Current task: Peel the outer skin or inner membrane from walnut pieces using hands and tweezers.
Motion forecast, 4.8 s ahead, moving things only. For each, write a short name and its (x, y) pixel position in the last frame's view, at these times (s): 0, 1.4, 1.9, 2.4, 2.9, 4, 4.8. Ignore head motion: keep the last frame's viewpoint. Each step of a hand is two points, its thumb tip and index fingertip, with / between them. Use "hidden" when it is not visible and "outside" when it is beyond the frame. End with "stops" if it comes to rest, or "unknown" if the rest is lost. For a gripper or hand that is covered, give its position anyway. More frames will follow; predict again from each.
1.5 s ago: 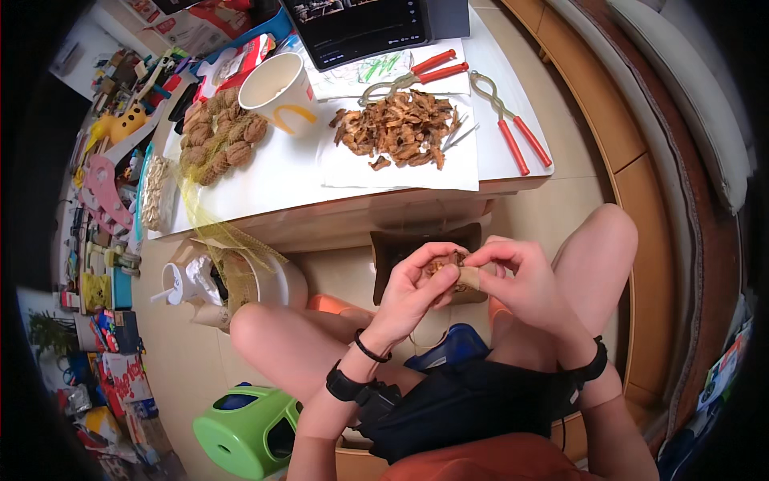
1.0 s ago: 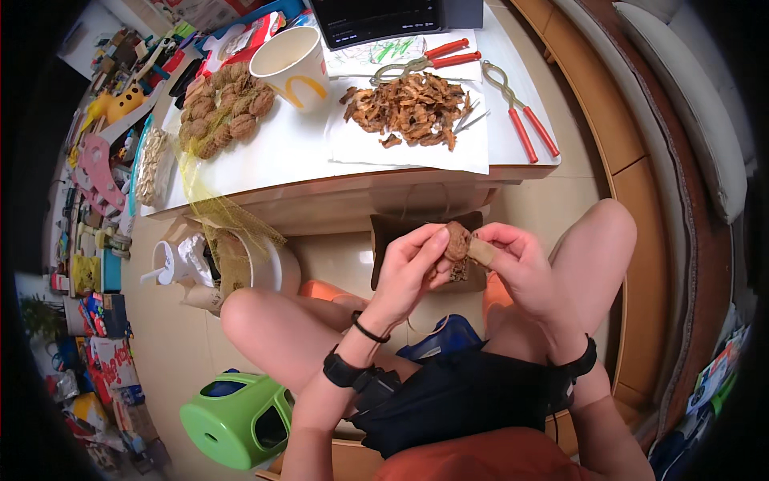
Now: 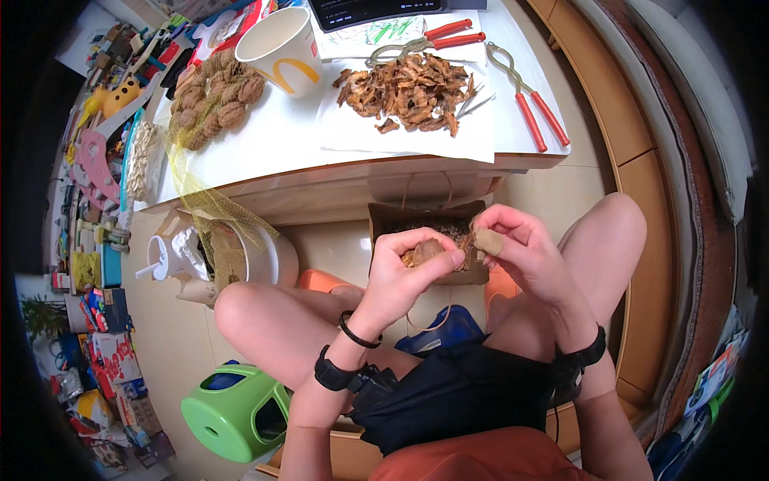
cracked walnut: (425, 254) (416, 245) (402, 243) (417, 239) (431, 236) (339, 124) (335, 127)
small walnut kernel piece: hidden hidden hidden hidden hidden (452, 195) (415, 225)
left hand: (456, 256)/(456, 259) (425, 223)/(434, 230) (428, 240)/(436, 229) (401, 224)/(390, 242) (417, 236)/(434, 217) (341, 122)/(334, 117) (402, 221)/(419, 213)
right hand: (482, 233)/(475, 235) (478, 52)/(476, 51) (492, 241)/(479, 215) (528, 103)/(549, 102) (466, 255)/(452, 215) (484, 208)/(479, 192) (487, 113)/(478, 103)

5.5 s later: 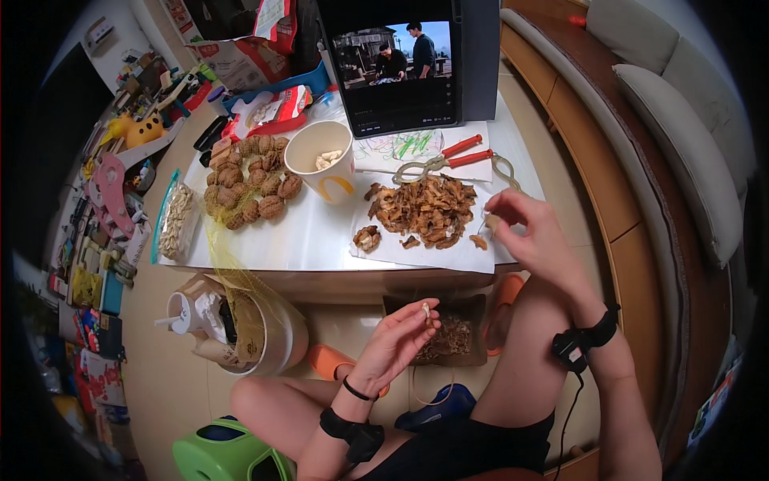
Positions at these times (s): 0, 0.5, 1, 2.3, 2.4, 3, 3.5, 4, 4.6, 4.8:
small walnut kernel piece: (428, 313) hidden hidden (458, 333) (458, 331) (435, 339) (448, 344) stops
metal tweezers: (487, 221) (512, 190) (489, 171) (487, 315) (487, 315) (483, 322) (489, 333) (488, 349) (482, 351) (480, 352)
left hand: (421, 314)/(435, 302) (438, 309)/(452, 305) (484, 245)/(471, 253) (454, 334)/(453, 352) (449, 332)/(455, 352) (434, 339)/(447, 321) (443, 349)/(456, 330) (445, 356)/(458, 335) stops
right hand: (497, 221)/(495, 214) (508, 203)/(517, 199) (477, 180)/(483, 187) (477, 336)/(466, 318) (475, 335)/(465, 318) (473, 334)/(470, 322) (480, 340)/(476, 326) (479, 355)/(472, 338) stops

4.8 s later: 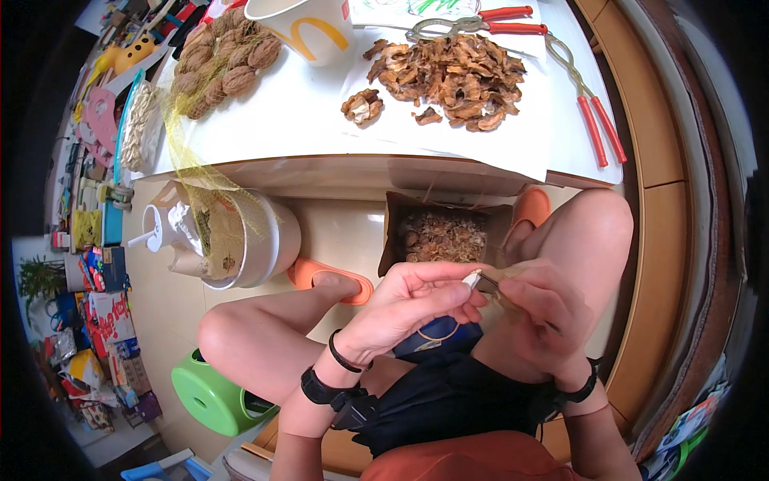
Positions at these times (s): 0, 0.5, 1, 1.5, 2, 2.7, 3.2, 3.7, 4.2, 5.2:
small walnut kernel piece: (471, 280) (472, 275) (476, 278) (476, 277) (474, 271) (474, 259) stops
metal tweezers: (511, 297) (541, 276) (516, 276) (524, 279) (541, 260) (534, 267) (533, 260) (534, 261) (534, 268) (538, 257)
left hand: (460, 290)/(483, 266) (460, 284)/(484, 268) (465, 286)/(482, 273) (467, 286)/(485, 280) (458, 277)/(477, 265) (465, 273)/(467, 263) (470, 273)/(472, 246) (470, 274)/(471, 247) (470, 275)/(470, 245) (466, 270)/(474, 236)
right hand: (507, 303)/(504, 285) (518, 281)/(526, 266) (508, 286)/(514, 271) (510, 283)/(516, 268) (520, 268)/(526, 251) (510, 276)/(519, 254) (509, 269)/(518, 245) (509, 269)/(517, 249) (505, 277)/(517, 254) (518, 264)/(522, 248)

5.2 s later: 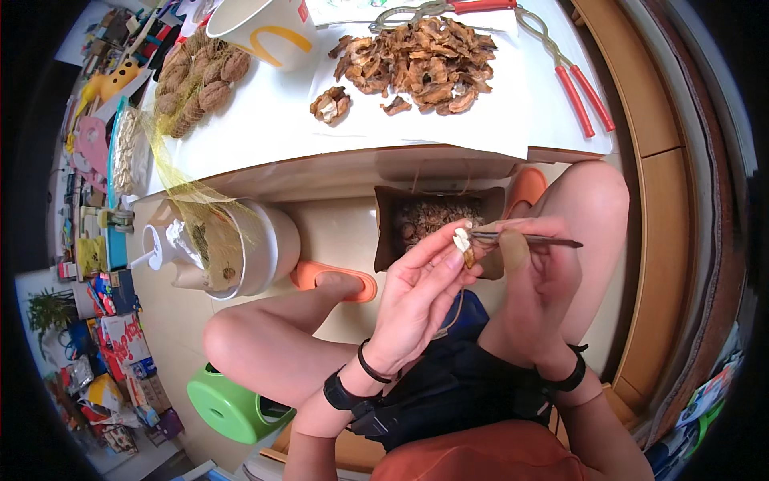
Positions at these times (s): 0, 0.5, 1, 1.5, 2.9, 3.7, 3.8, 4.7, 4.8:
metal tweezers: (526, 238) (517, 255) (512, 254) (521, 249) (528, 237) (536, 240) stops
left hand: (453, 258)/(460, 222) (459, 264)/(463, 223) (462, 263)/(464, 225) (466, 265)/(465, 224) (464, 263)/(464, 226) (461, 269)/(462, 237) (459, 269)/(463, 239) (449, 256)/(455, 225) (454, 255)/(460, 225)
right hand: (506, 248)/(509, 231) (496, 254)/(500, 241) (493, 257)/(496, 244) (499, 258)/(507, 235) (511, 243)/(515, 227) (515, 249)/(515, 231) stops

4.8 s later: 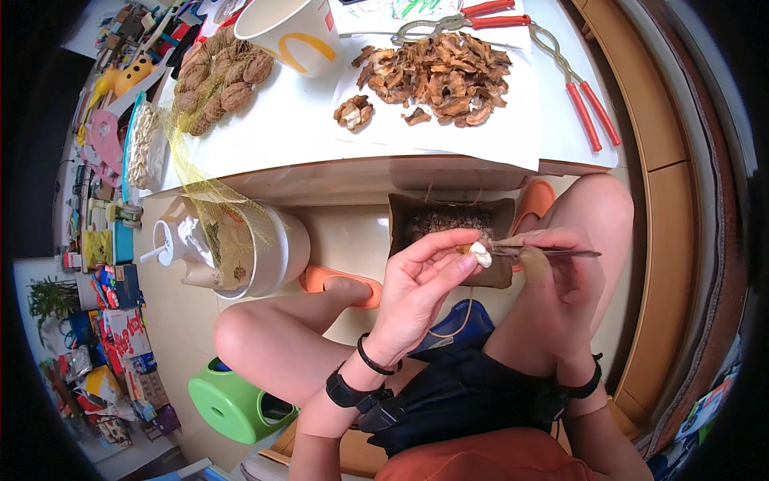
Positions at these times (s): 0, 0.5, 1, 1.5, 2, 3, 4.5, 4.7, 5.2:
small walnut kernel piece: (478, 254) (479, 252) (479, 256) (473, 258) (471, 245) (471, 257) (464, 257) (458, 263) (460, 257)
metal tweezers: (544, 251) (543, 252) (540, 247) (539, 241) (520, 261) (537, 247) (516, 259) (520, 249) (527, 222)
left hand: (466, 261)/(473, 232) (468, 265)/(469, 235) (461, 259)/(473, 230) (456, 261)/(466, 234) (475, 263)/(471, 219) (473, 278)/(479, 238) (448, 252)/(470, 241) (446, 248)/(468, 243) (442, 251)/(466, 238)
right hand: (524, 257)/(526, 242) (520, 260)/(520, 244) (525, 251)/(527, 237) (534, 239)/(528, 236) (512, 266)/(502, 248) (520, 252)/(518, 244) (499, 258)/(494, 247) (492, 265)/(484, 255) (517, 225)/(514, 222)

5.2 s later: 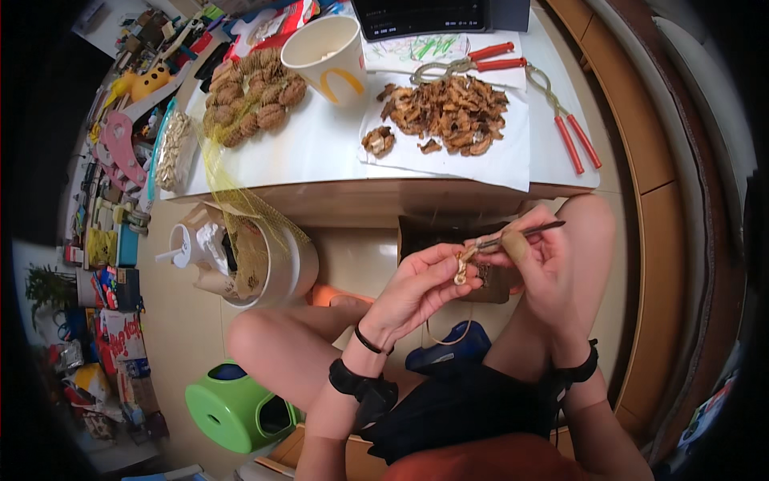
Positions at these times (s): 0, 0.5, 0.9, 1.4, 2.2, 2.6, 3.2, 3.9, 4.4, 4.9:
small walnut kernel piece: (463, 266) (447, 259) hidden hidden (441, 248) (461, 240) (460, 246) (457, 253) (460, 247) (463, 243)
metal tweezers: (519, 233) (507, 233) (505, 228) (505, 236) (528, 218) (512, 239) (514, 252) (502, 279) (495, 254) (521, 237)
left hand: (447, 259)/(468, 250) (439, 250)/(456, 226) (453, 246)/(465, 236) (470, 245)/(469, 240) (442, 239)/(451, 228) (452, 236)/(463, 218) (453, 252)/(458, 223) (453, 262)/(456, 239) (454, 257)/(455, 225) (453, 253)/(453, 222)
right hand: (510, 235)/(508, 234) (502, 245)/(495, 233) (503, 233)/(498, 224) (504, 241)/(498, 228) (521, 226)/(518, 212) (501, 249)/(495, 231) (496, 264)/(497, 241) (491, 284)/(490, 260) (494, 269)/(493, 252) (506, 246)/(508, 229)

